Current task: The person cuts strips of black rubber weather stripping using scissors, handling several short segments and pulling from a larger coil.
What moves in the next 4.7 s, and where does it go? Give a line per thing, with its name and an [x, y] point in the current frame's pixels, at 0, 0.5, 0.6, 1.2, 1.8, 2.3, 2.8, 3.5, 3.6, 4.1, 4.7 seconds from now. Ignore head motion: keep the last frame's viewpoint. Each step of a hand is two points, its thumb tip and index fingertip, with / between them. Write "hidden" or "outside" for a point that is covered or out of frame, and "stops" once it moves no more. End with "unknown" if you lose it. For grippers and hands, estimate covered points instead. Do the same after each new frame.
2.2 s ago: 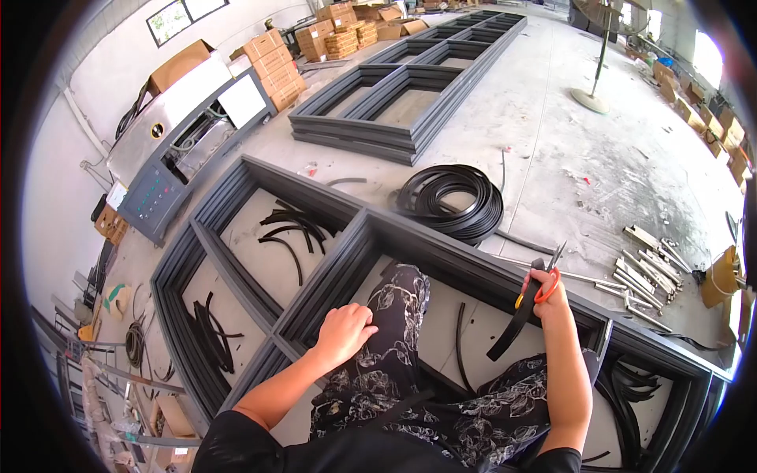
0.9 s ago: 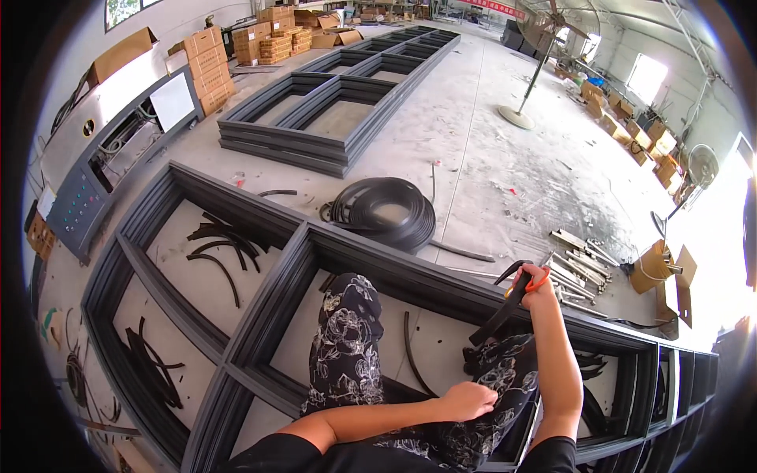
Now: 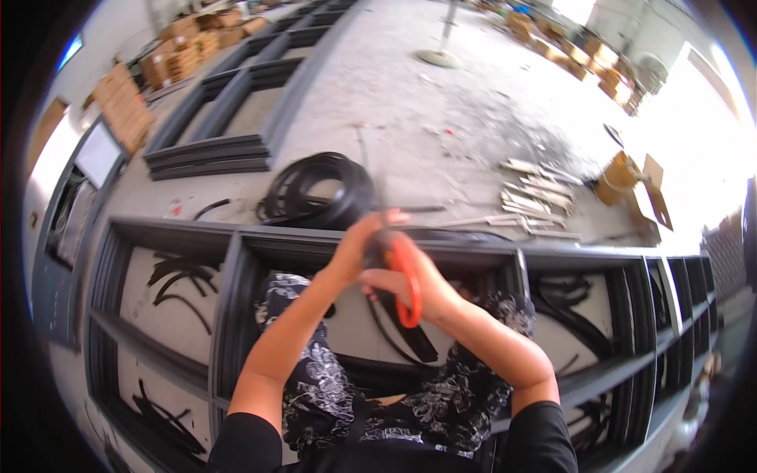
orange-handled scissors: [396, 260] [427, 234] [408, 232] [481, 226] [521, 250] [505, 250] [509, 263] [529, 256] stops
long black rubber strip: [378, 254] [368, 223] [348, 221] [377, 216] [389, 248] [385, 246] [382, 253] [407, 265] stops
left hand: [392, 250]/[398, 218] [295, 193]/[307, 197] [275, 191]/[286, 194] [264, 213]/[273, 212] [291, 243]/[291, 247] [277, 240]/[276, 247] [279, 239]/[281, 242] [251, 243]/[255, 248] stops
right hand: [369, 270]/[373, 256] [416, 245]/[431, 227] [400, 245]/[412, 227] [483, 228]/[483, 217] [522, 261]/[524, 245] [502, 258]/[502, 239] [507, 268]/[509, 253] [527, 262]/[532, 253] stops

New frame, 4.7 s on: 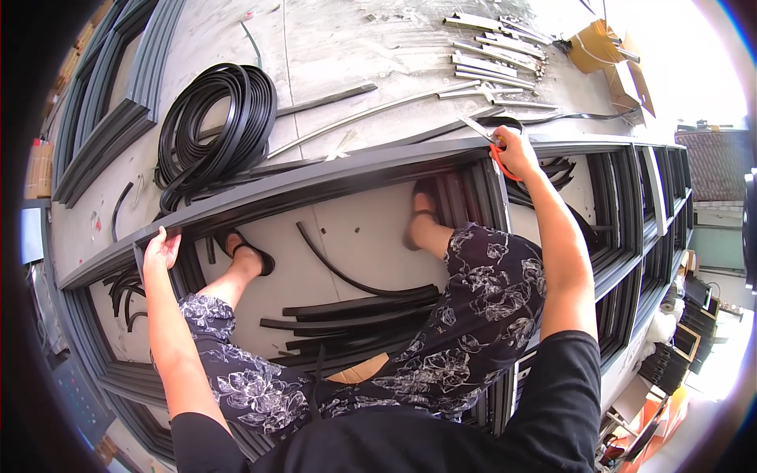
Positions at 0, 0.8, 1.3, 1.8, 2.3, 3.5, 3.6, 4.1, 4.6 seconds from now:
orange-handled scissors: [494, 144] [472, 156] [332, 300] [361, 298] [355, 343] [368, 350] [370, 352] [470, 207] [477, 166]
long black rubber strip: [331, 187] [324, 188] [417, 255] [333, 282] [332, 282] [376, 233] [380, 225] [335, 310] [276, 314]
left hand: [160, 225]/[167, 226] [177, 211]/[166, 224] [319, 323]/[327, 309] [313, 318]/[317, 322] [305, 320]/[312, 325] [374, 265]/[372, 254] [367, 260]/[366, 250] [241, 449]/[249, 425] [96, 410]/[92, 409]
right hand: [493, 150]/[497, 138] [466, 175]/[466, 154] [332, 325]/[320, 297] [347, 328]/[351, 297] [343, 356]/[347, 348] [352, 364]/[373, 348] [358, 369]/[375, 349] [482, 177]/[468, 192] [475, 144]/[486, 147]

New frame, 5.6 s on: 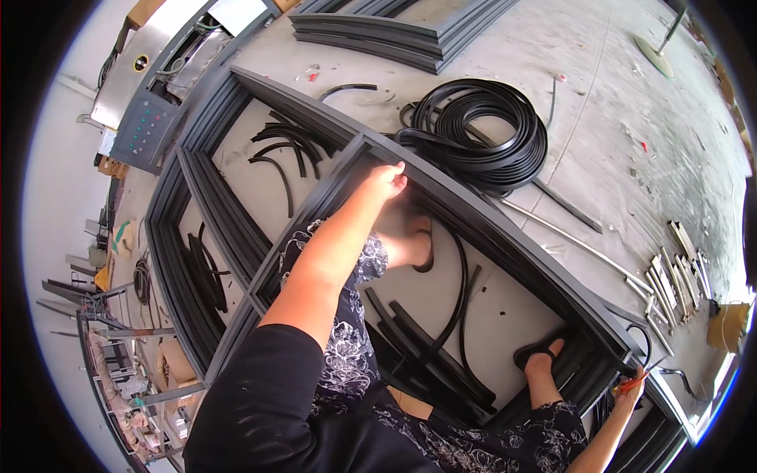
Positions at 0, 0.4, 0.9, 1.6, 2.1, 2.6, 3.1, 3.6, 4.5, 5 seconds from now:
orange-handled scissors: [635, 378] [637, 372] [637, 371] [636, 370] [633, 347] [626, 343] [624, 349] [636, 350] [631, 342] [562, 388]
long black rubber strip: [515, 260] [509, 257] [507, 253] [509, 251] [521, 274] [517, 269] [519, 271] [524, 272] [524, 270] [604, 402]
left hand: [402, 163]/[400, 165] [388, 162]/[387, 166] [382, 156]/[384, 158] [385, 156]/[386, 159] [359, 146]/[361, 151] unknown
right hand: [641, 365]/[639, 371] [639, 359]/[641, 362] [641, 355]/[642, 359] [641, 359]/[641, 363] [625, 342]/[640, 347] [624, 347]/[634, 336] [626, 356]/[633, 344] [631, 358]/[642, 348] [625, 350]/[636, 341] [554, 396]/[567, 385]

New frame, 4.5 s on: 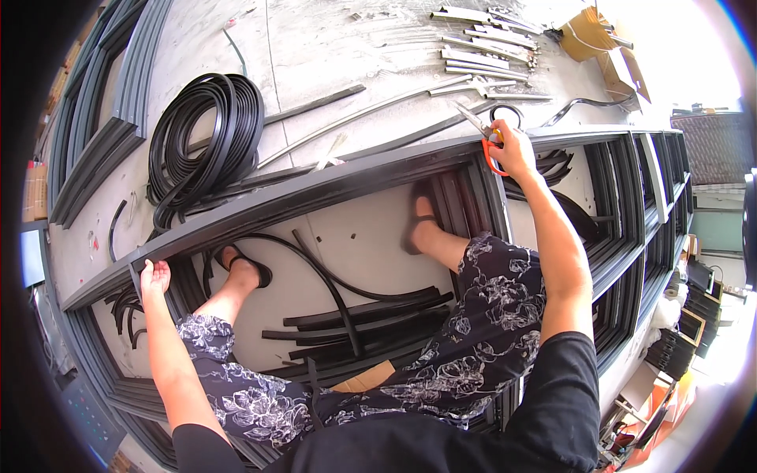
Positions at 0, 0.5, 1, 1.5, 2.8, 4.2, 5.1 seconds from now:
orange-handled scissors: [488, 137] [440, 263] [352, 348] [401, 383] [379, 373] [415, 206] [507, 213]
long black rubber strip: [319, 197] [502, 230] [411, 293] [344, 307] [372, 274] [218, 325] [305, 241]
left hand: [143, 260]/[149, 260] [268, 260]/[266, 243] [357, 370]/[368, 361] [311, 360]/[320, 363] [350, 314]/[353, 310] [102, 413]/[90, 404] [155, 237]/[160, 245]
right hand: [491, 149]/[492, 131] [442, 275]/[440, 256] [360, 365]/[345, 342] [396, 397]/[393, 382] [369, 392]/[378, 370] [421, 212]/[413, 198] [513, 226]/[514, 203]

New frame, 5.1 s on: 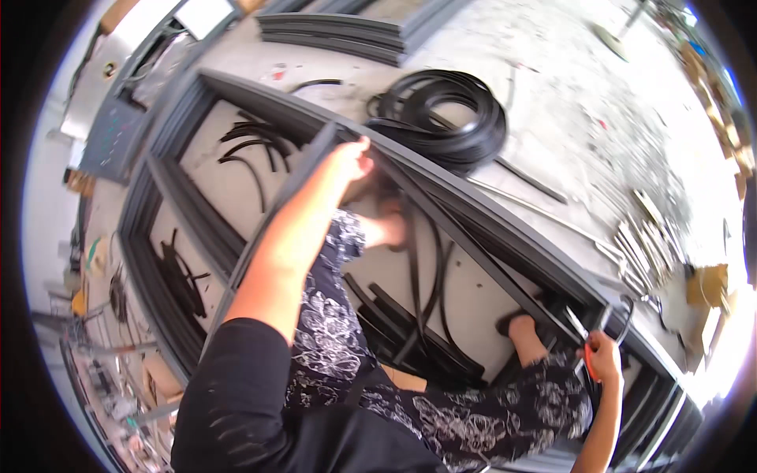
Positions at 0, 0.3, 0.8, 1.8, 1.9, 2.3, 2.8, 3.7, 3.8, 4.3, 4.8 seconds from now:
orange-handled scissors: [587, 343] [600, 308] [606, 316] [603, 294] [604, 294] [603, 294] [603, 293] [600, 299] [589, 307] [482, 338] [498, 332]
long black rubber strip: [479, 254] [458, 221] [472, 223] [490, 242] [490, 242] [489, 241] [487, 239] [507, 244] [538, 260] [535, 336] [470, 332]
left hand: [354, 136]/[351, 145] [333, 146]/[333, 153] [337, 145]/[336, 151] [301, 132]/[302, 143] [301, 132]/[302, 143] [300, 132]/[302, 143] [298, 132]/[300, 142] [329, 138]/[324, 146] [379, 153]/[375, 152] [450, 341]/[461, 332] [445, 335]/[449, 331]
right hand: [584, 353]/[596, 339] [596, 319]/[606, 304] [606, 317]/[613, 311] [603, 298]/[605, 290] [602, 298]/[604, 290] [603, 298]/[605, 291] [601, 299]/[604, 292] [595, 306]/[601, 297] [580, 312]/[588, 304] [466, 352]/[477, 326] [476, 343]/[501, 324]

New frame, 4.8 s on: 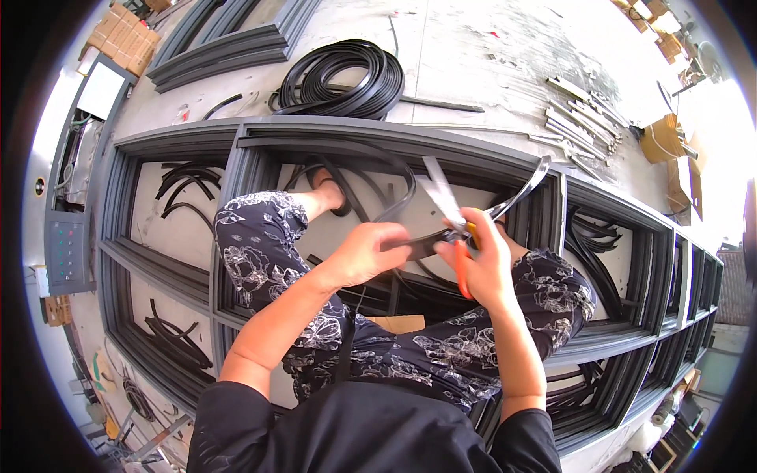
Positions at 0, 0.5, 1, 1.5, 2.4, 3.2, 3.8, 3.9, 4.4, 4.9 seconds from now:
orange-handled scissors: [459, 233] [424, 293] [421, 288] [421, 294] [463, 295] [527, 192] [431, 232] [427, 227] [452, 179] [556, 191]
long black rubber strip: [432, 242] [445, 225] [441, 226] [443, 227] [476, 183] [446, 241] [517, 217] [515, 216] [366, 176] [403, 159]
left hand: [408, 254]/[412, 251] [400, 250]/[401, 250] [397, 251]/[398, 252] [396, 252]/[398, 255] [447, 198]/[451, 211] [217, 341]/[246, 379] [389, 198]/[410, 191] [379, 191]/[403, 178] [272, 172]/[266, 177] [254, 136]/[260, 137]
right hand: [442, 251]/[459, 224] [406, 303]/[411, 294] [402, 294]/[409, 290] [403, 297]/[415, 301] [449, 304]/[465, 298] [496, 186]/[528, 182] [435, 242]/[433, 214] [432, 239]/[429, 211] [453, 184]/[458, 166] [567, 197]/[564, 173]

